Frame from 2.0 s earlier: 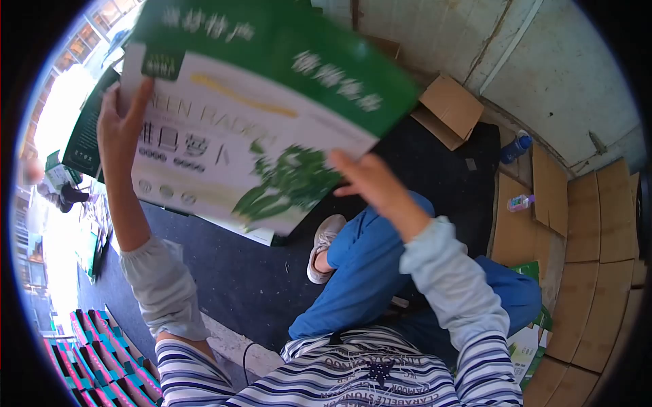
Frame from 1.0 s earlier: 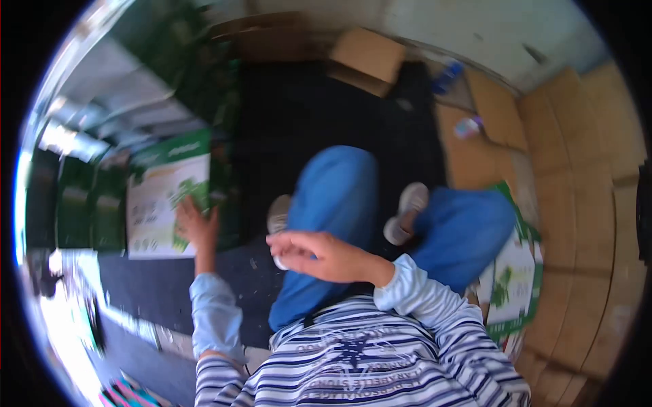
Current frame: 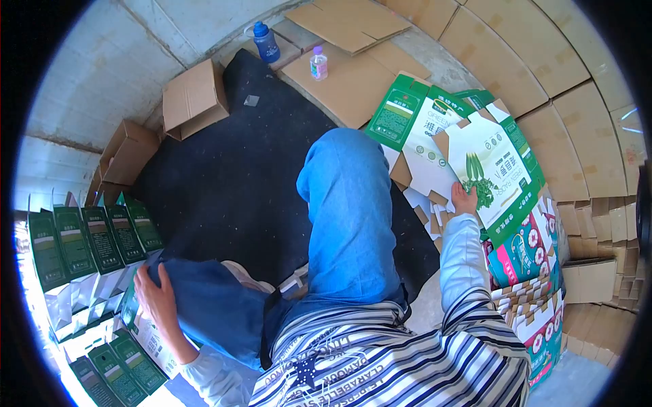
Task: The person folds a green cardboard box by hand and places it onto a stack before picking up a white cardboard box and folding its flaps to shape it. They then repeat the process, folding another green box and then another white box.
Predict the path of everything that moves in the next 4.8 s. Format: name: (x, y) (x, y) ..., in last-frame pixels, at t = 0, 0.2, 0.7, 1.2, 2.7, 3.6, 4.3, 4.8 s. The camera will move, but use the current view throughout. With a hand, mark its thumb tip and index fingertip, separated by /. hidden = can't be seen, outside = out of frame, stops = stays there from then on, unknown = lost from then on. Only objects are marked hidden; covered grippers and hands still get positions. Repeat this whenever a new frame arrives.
green and white radish box: (491, 171) (492, 166) (504, 113) (141, 199) (194, 246) (198, 243) (194, 221) (205, 226)
left hand: (157, 266)/(145, 266) (152, 277)/(143, 285) (157, 272)/(147, 271) (124, 257)/(134, 225) (192, 247)/(196, 233) (195, 234)/(193, 222) (196, 259)/(194, 228) (202, 256)/(204, 230)
right hand: (474, 185)/(461, 185) (483, 183)/(472, 182) (519, 172)/(516, 160) (283, 168)/(274, 146) (207, 284)/(213, 243) (206, 243)/(203, 222) (217, 182)/(221, 167) (227, 183)/(231, 171)

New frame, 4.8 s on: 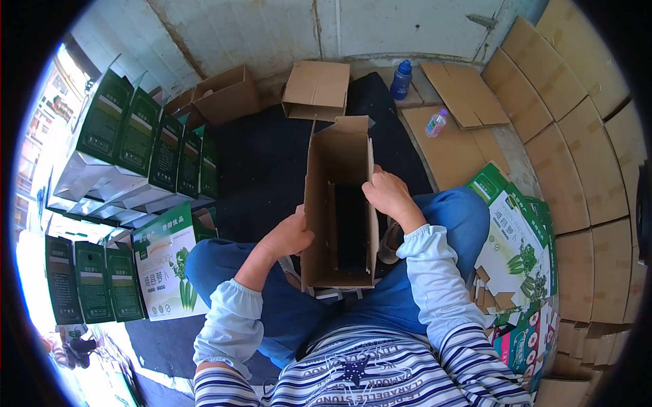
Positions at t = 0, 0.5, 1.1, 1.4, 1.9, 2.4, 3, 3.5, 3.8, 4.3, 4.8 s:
left hand: (309, 230)/(319, 209) (312, 227)/(310, 198) outside outside/(274, 302) (269, 255)/(270, 241) (241, 243)/(234, 220) (57, 243)/(39, 240) (69, 267)/(50, 264) (62, 260)/(43, 257) (57, 271)/(41, 269) (61, 270)/(42, 269)

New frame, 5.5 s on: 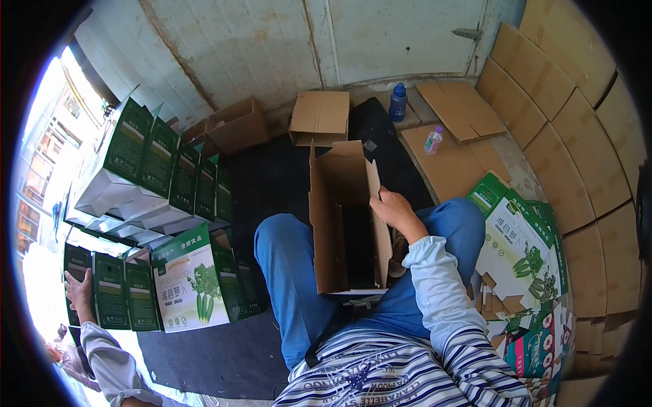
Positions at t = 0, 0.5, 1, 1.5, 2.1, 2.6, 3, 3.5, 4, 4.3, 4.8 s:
white and blue patterned towel: hidden hidden hidden hidden (41, 250) (41, 250) (92, 310) (96, 317) (278, 346) (397, 371) (396, 386)
left hand: (86, 273)/(63, 270) (79, 275)/(59, 274) (85, 280)/(63, 277) (100, 269)/(81, 265) (90, 268)/(70, 275) (92, 278)/(64, 284) (103, 308)/(80, 324) (99, 289)/(102, 290) (267, 374)/(260, 354) (362, 349)/(357, 322) (398, 329)/(373, 308)
right hand: (375, 197)/(374, 188) (375, 197)/(375, 188) (373, 197)/(374, 188) (374, 195)/(375, 190) (373, 195)/(374, 190) (372, 194)/(376, 192) (371, 194)/(375, 191) (375, 194)/(379, 192) (373, 201)/(381, 199) stops

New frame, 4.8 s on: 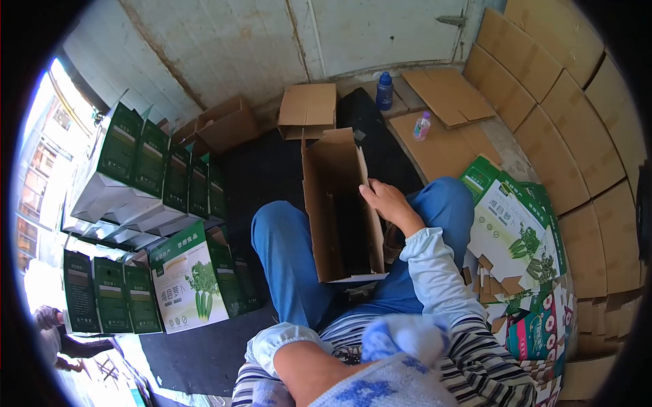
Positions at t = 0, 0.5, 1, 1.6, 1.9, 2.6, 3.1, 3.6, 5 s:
green and white radish box: (343, 209) (343, 207) (342, 206) (343, 207) (341, 204) (344, 208) (344, 206) (340, 203) (345, 133)
white and blue patterned towel: (392, 366) (454, 356) (406, 336) (328, 369) (226, 335) (350, 398) (312, 349) (258, 289) (369, 194)
left hand: (390, 306)/(363, 284) (367, 321)/(329, 328) (373, 302)/(334, 295) (465, 393)/(490, 348) (461, 400)/(497, 355) outside outside (312, 375)/(340, 363) (389, 176)/(383, 153)
right hand: (364, 185)/(368, 183) (363, 186)/(366, 185) (363, 185)/(365, 182) (363, 186)/(367, 183) (362, 187)/(365, 185) (361, 188)/(364, 182) (361, 187)/(365, 183) (359, 184)/(366, 183) (392, 221)/(396, 152)

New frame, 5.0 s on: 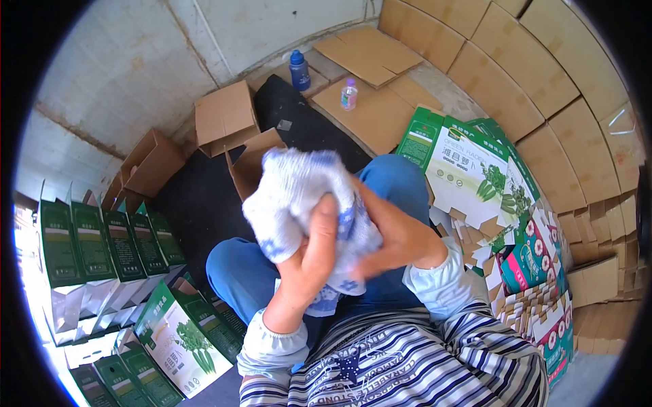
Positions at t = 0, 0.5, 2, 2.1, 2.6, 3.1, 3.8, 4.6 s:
green and white radish box: (253, 168) (296, 205) (282, 224) (280, 224) (273, 229) (275, 232) (259, 225) (260, 224)
white and blue patterned towel: (311, 219) (495, 164) (375, 115) stops
left hand: (327, 204)/(311, 174) (315, 251)/(303, 225) (256, 242)/(233, 224) (254, 245)/(232, 225) (241, 239)/(227, 221) (247, 238)/(229, 217) (265, 226)/(242, 195) (274, 221)/(250, 202)
right hand: (349, 267)/(327, 170) (520, 160)/(523, 152) (533, 146)/(512, 83) (552, 182)/(536, 115) (629, 210)/(621, 138) (247, 186)/(250, 172) (248, 190)/(248, 183) (294, 284)/(285, 267)

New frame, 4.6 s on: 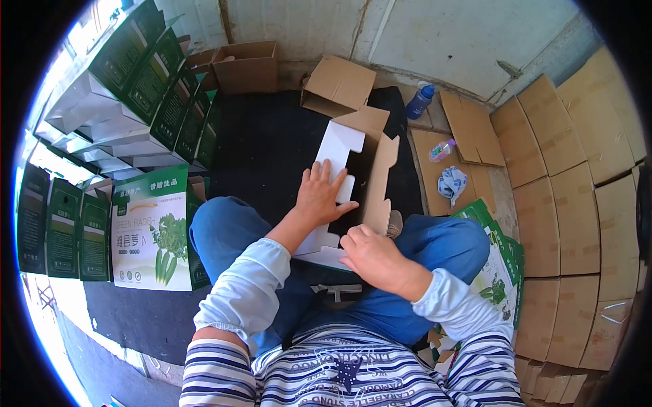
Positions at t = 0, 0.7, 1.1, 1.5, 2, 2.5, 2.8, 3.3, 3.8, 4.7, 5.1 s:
left hand: (352, 200)/(343, 169) (361, 261)/(355, 241) (356, 265)/(358, 244) (317, 236)/(331, 219) (303, 211)/(295, 193) (320, 226)/(316, 198) (318, 229)/(317, 206) (244, 184)/(262, 197) (265, 198)/(276, 196) (276, 201)/(278, 195) (293, 210)/(282, 204)
right hand: (343, 263)/(346, 243) (386, 139)/(395, 118) (396, 139)/(395, 134) (417, 158)/(408, 166) (405, 165)/(394, 170) (374, 201)/(374, 172) (372, 207)/(375, 186) (408, 153)/(401, 155) (428, 154)/(410, 160) (399, 183)/(393, 184) (396, 202)/(396, 182)

